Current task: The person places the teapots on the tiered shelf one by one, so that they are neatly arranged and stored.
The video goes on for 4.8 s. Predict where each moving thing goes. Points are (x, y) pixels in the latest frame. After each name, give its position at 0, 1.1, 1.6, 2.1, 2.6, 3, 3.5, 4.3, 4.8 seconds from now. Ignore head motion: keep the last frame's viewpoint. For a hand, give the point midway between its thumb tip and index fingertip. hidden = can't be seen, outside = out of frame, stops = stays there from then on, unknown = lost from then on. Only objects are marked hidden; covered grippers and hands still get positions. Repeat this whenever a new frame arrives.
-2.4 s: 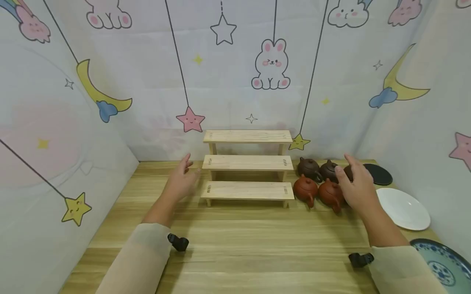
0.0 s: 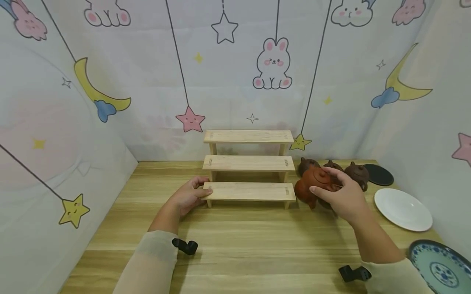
red clay teapot: (318, 180) (238, 133) (232, 129) stops
right hand: (311, 175) (232, 131) (227, 126) (227, 126) (250, 147) (289, 167) (322, 174) (323, 189) (325, 185)

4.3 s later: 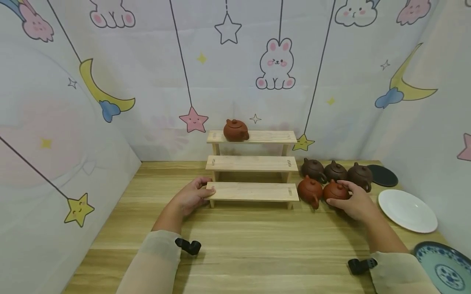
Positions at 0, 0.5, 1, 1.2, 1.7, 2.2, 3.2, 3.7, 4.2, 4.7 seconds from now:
red clay teapot: (336, 193) (338, 190) (319, 176) (301, 168) (276, 134) (268, 129) stops
right hand: (326, 189) (328, 185) (311, 170) (294, 163) (270, 132) (261, 126) (281, 152) (309, 171) (305, 183) (304, 185)

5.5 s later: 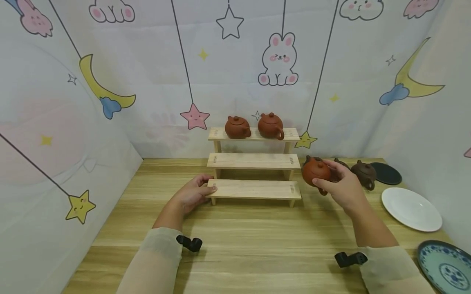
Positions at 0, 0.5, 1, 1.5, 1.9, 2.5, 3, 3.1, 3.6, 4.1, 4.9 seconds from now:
red clay teapot: (316, 172) (268, 170) (236, 157) stops
right hand: (311, 168) (265, 165) (233, 153) (228, 150) (232, 151) (290, 164) (351, 172) (357, 172) (363, 162) (357, 167) (355, 158)

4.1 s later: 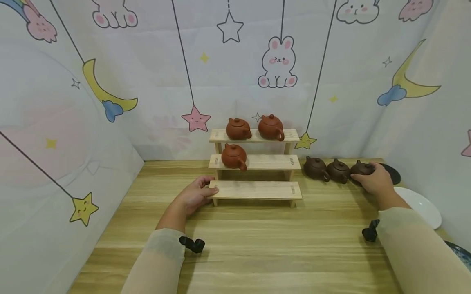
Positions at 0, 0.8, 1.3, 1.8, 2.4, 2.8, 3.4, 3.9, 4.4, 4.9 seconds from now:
dark brown clay teapot: (362, 172) (361, 164) (328, 164) (288, 161) (269, 156) stops
right hand: (356, 167) (355, 158) (319, 159) (281, 157) (262, 153) (260, 153) (265, 154) (307, 161) (332, 166) (333, 165)

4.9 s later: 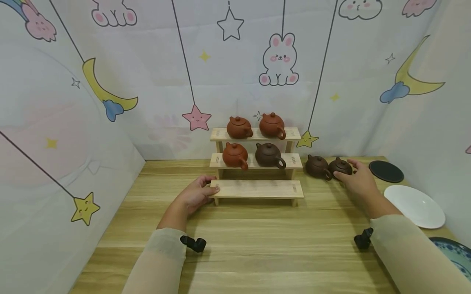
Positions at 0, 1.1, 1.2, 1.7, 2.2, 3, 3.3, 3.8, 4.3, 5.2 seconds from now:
dark brown clay teapot: (340, 169) (347, 168) (346, 170) (323, 190) (277, 198) (235, 186) stops
right hand: (335, 163) (341, 164) (340, 166) (316, 185) (271, 195) (229, 182) (227, 181) (238, 186) (290, 185) (315, 162)

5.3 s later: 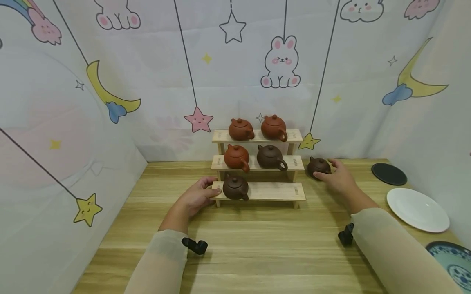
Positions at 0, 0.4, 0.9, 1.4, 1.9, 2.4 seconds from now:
dark brown clay teapot: (319, 168) (319, 168) (321, 170) (323, 180) (297, 191) (274, 188)
right hand: (315, 164) (314, 164) (315, 166) (316, 175) (291, 186) (268, 183)

